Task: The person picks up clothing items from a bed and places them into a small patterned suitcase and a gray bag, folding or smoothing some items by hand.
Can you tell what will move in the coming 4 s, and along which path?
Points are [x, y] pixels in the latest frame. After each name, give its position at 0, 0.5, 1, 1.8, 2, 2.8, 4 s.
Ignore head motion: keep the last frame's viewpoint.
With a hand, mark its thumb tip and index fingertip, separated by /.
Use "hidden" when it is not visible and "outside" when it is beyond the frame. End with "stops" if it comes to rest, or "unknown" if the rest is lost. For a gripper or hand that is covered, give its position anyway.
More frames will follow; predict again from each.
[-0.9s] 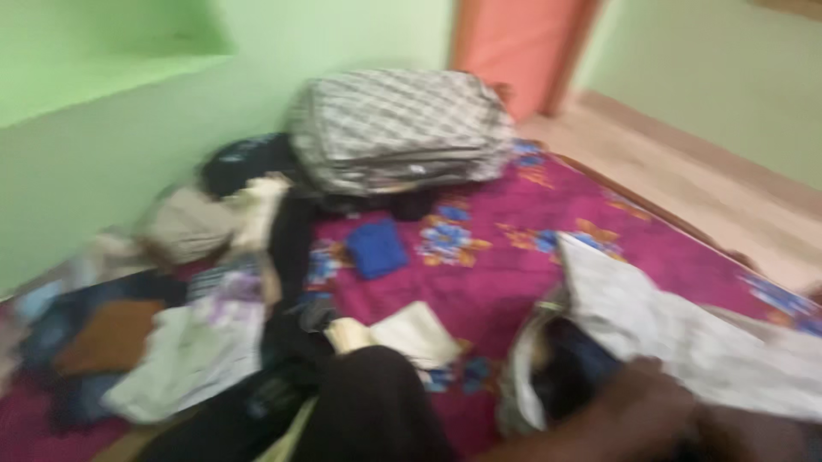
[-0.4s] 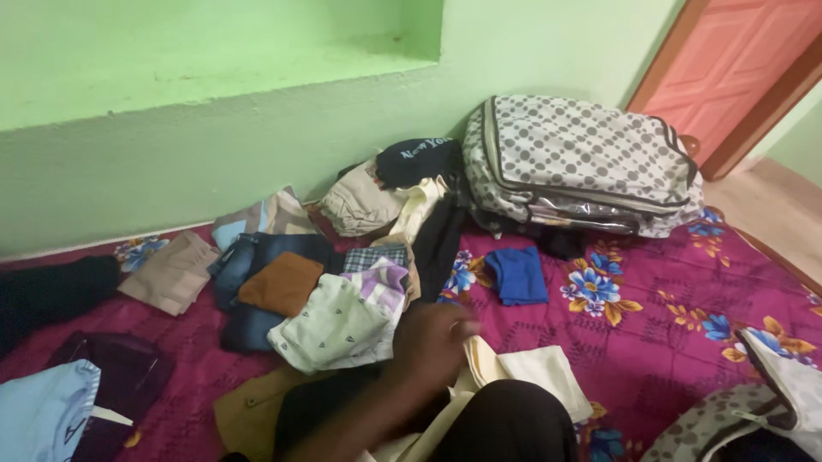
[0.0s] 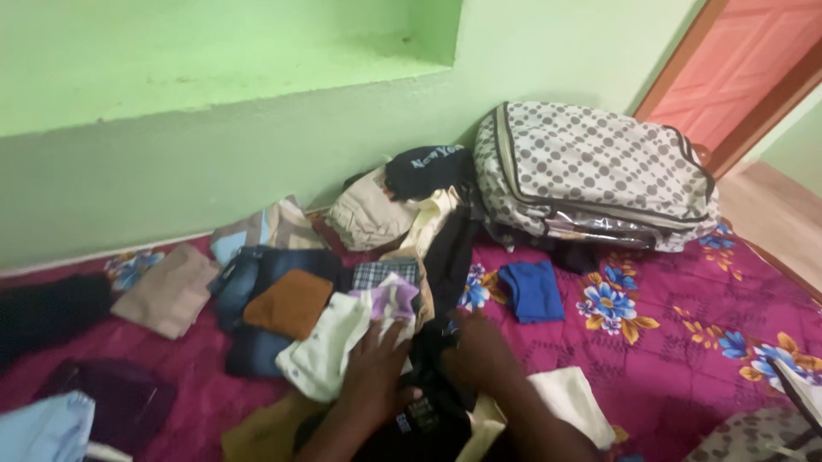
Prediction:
dark green-black garment: [433, 391] [462, 353] [666, 341] outside outside outside outside
left hand: [418, 396]/[413, 341] [434, 370]/[409, 314] [547, 394]/[531, 329] outside outside outside outside
right hand: [448, 356]/[455, 318] [507, 305]/[500, 308] [783, 348]/[748, 336] outside outside outside outside

